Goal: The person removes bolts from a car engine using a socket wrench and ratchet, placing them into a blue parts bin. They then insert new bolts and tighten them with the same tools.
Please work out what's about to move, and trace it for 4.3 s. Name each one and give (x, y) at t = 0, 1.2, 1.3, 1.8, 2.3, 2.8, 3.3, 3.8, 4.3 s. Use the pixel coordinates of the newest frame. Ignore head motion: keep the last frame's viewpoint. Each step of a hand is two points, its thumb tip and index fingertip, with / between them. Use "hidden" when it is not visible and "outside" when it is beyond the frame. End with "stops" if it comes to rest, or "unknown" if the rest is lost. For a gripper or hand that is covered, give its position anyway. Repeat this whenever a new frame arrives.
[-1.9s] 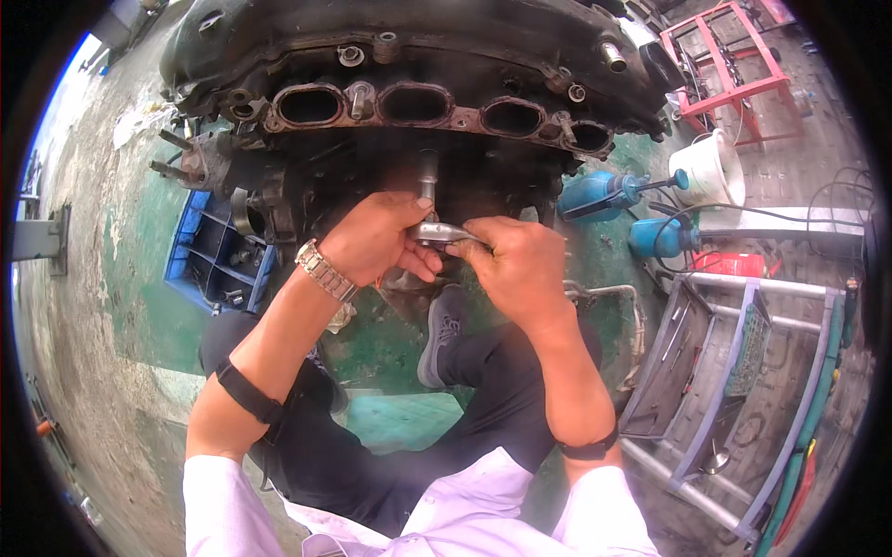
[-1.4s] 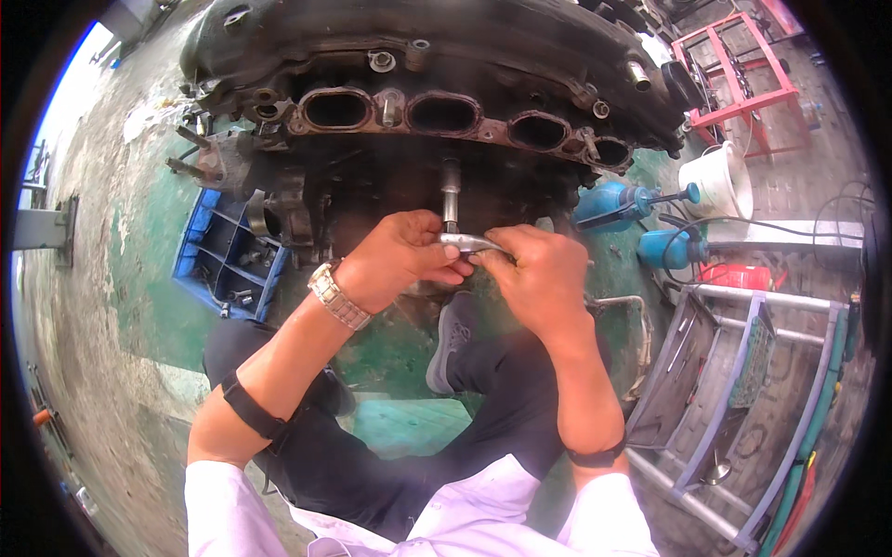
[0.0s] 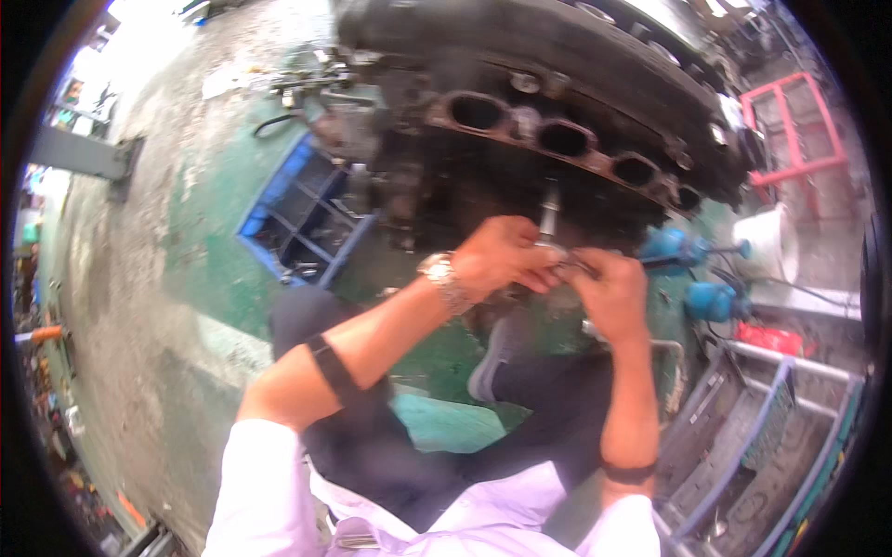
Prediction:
large chrome ratchet wrench: (566, 259) (508, 310) (512, 306) (528, 291) (517, 291) (513, 290) (473, 292) (395, 272) (319, 242)
left hand: (557, 250)/(551, 254) (443, 200)/(446, 214) (403, 177)/(412, 190) (299, 154)/(315, 158) (260, 161)/(277, 163) (250, 167)/(266, 167) (218, 196)/(239, 197) (384, 270)/(390, 273) (303, 220)/(309, 222)
right hand: (567, 268)/(571, 259) (513, 320)/(524, 303) (515, 319)/(526, 302) (524, 303)/(539, 294) (518, 305)/(532, 294) (512, 305)/(527, 294) (484, 302)/(490, 293) (412, 294)/(398, 266) (433, 302)/(426, 272)

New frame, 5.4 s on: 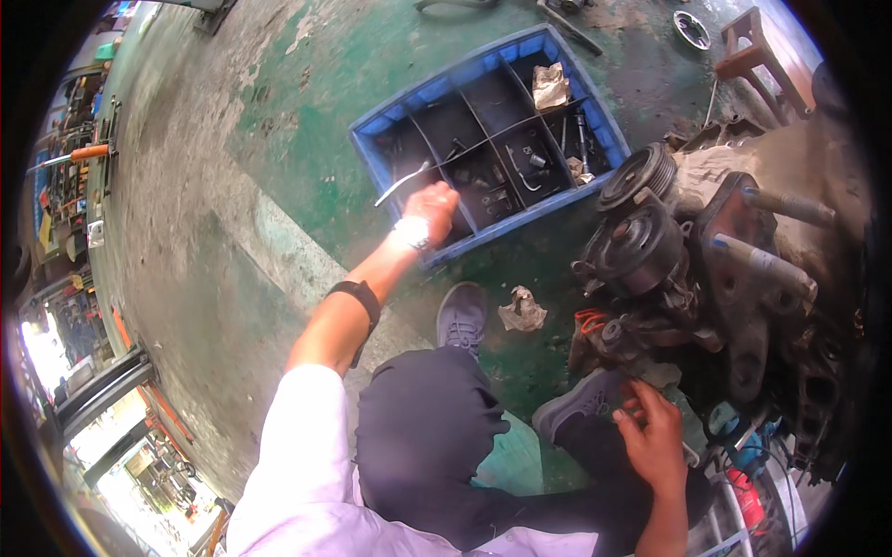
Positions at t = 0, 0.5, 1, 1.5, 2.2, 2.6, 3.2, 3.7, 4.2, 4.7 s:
small ratchet wrench with dark grip: hidden (430, 207) (423, 204) (388, 214) (687, 489) (669, 509) (677, 475) (711, 438) (714, 431) (721, 427)
left hand: (442, 207)/(445, 202) (452, 229)/(453, 221) (448, 223)/(442, 216) (378, 267)/(373, 250) (604, 516)/(619, 523) (632, 527)/(663, 513) (655, 484)/(675, 458) (698, 435)/(709, 410) (700, 422)/(714, 394) (703, 412)/(725, 381)
right hand: (618, 416)/(631, 383) (617, 421)/(629, 389) (618, 420)/(630, 389) (614, 412)/(627, 381) (649, 497)/(654, 471) (680, 493)/(693, 493) (680, 481)/(693, 482) (705, 460)/(718, 455) (710, 455)/(720, 450) (719, 457)/(729, 451)

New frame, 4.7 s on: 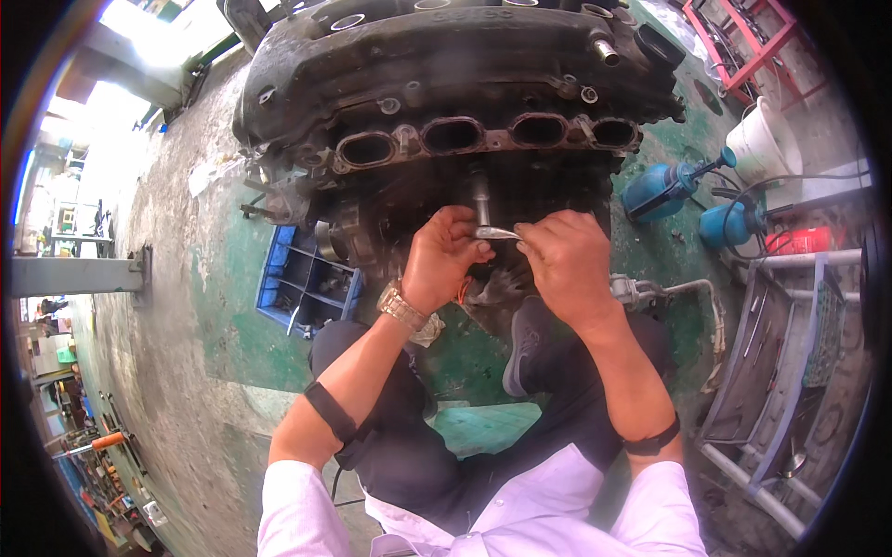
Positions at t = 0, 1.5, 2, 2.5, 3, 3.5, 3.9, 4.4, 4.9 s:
left hand: (483, 245)/(474, 215) (500, 267)/(501, 249) (476, 274)/(467, 264) (468, 280)/(458, 264) (468, 286)/(458, 266) stops
right hand: (529, 245)/(525, 233) (521, 272)/(526, 274) (497, 281)/(493, 277) (491, 277)/(493, 275) (493, 278)/(500, 276) (489, 282)/(498, 282) (494, 282)/(502, 281) stops

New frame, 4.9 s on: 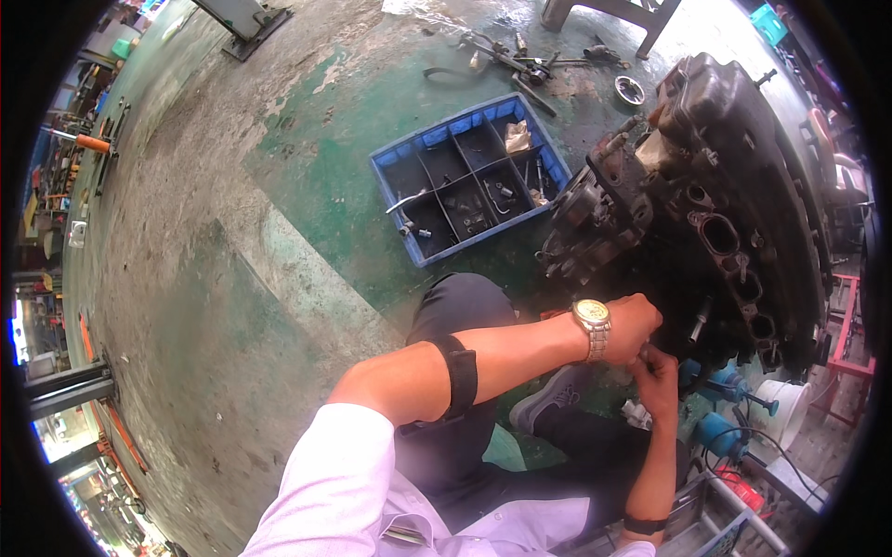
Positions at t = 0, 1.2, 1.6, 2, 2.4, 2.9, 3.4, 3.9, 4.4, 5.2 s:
small ratchet wrench with dark grip: hidden (674, 360) (673, 359) (678, 352) (677, 347) (664, 340) (663, 342) (672, 347) (670, 353) (635, 373)
left hand: (629, 349)/(641, 335) (662, 350)/(665, 337) (657, 348)/(655, 337) (663, 346)/(659, 334) (664, 347)/(664, 328) (663, 345)/(667, 330) (668, 346)/(670, 331) (665, 348)/(669, 337) (659, 354)/(671, 326) (661, 327)/(654, 296)
right hand: (629, 359)/(632, 362) (673, 377)/(681, 366) (671, 375)/(677, 369) (680, 368)/(688, 361) (677, 360)/(685, 353) (646, 344)/(643, 335) (640, 345)/(640, 330) (672, 355)/(679, 343) (674, 363)/(681, 351) (634, 383)/(638, 375)

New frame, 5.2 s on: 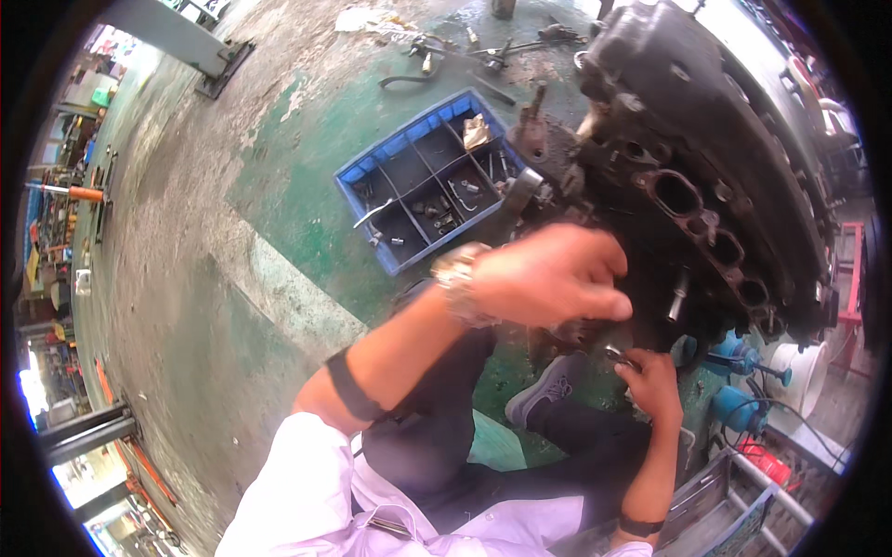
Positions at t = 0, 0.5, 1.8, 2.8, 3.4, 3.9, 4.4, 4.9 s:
small ratchet wrench with dark grip: (622, 358) (604, 366) (593, 363) (592, 363) (595, 373) (593, 367) (592, 360) (578, 346)
short steel extension bar: hidden (494, 170) (494, 170) hidden hidden hidden (475, 173) (470, 201)
left hand: (615, 309)/(610, 275) (459, 184)/(458, 186) (515, 199)/(514, 203) (520, 167)/(522, 172) (504, 184)/(503, 181) (504, 179)/(501, 171) (473, 169)/(475, 167) (475, 201)/(469, 201)
right hand: (620, 369)/(626, 360) (604, 374)/(610, 368) (597, 373)/(601, 365) (596, 370)/(600, 365) (600, 380)/(610, 381) (599, 395)/(604, 395) (597, 370)/(602, 369) (581, 357)/(586, 348)

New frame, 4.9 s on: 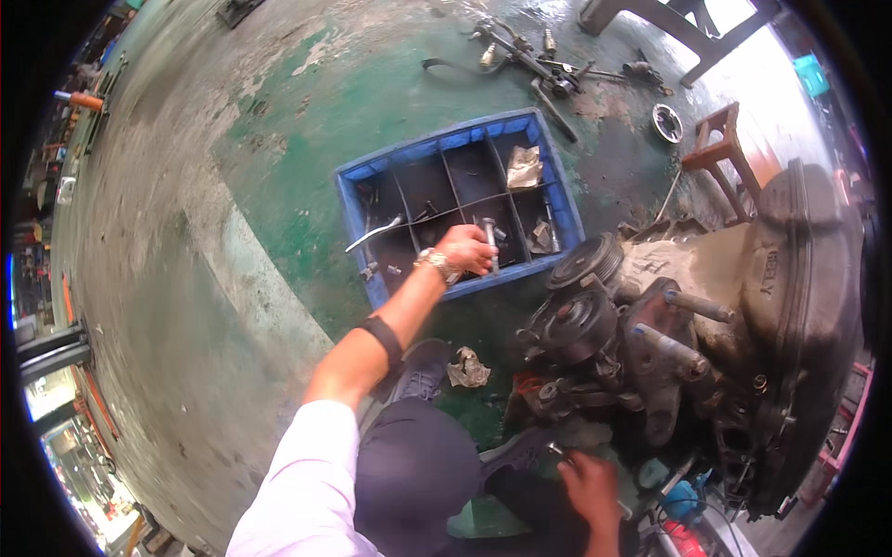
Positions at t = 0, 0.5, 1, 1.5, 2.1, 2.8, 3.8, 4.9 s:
large chrome ratchet wrench: (374, 233) (374, 233) (376, 231) (366, 235) (360, 287) (319, 361) (297, 352) (647, 507)
small ratchet wrench with dark grip: (562, 454) (563, 448) (566, 450) (564, 448) (563, 431) (467, 352) (415, 302) hidden
left hand: (498, 250)/(491, 246) (457, 274)/(454, 267) (366, 245)/(360, 232) (350, 241)/(349, 255) (338, 302)/(348, 311) (303, 373)/(311, 381) (281, 374)/(290, 379) (608, 477)/(600, 467)
right hand: (562, 467)/(568, 456) (562, 461)/(567, 446) (562, 463)/(569, 446) (562, 462)/(568, 446) (562, 446)/(568, 428) (469, 362)/(474, 347) (418, 326)/(428, 305) (631, 508)/(633, 500)

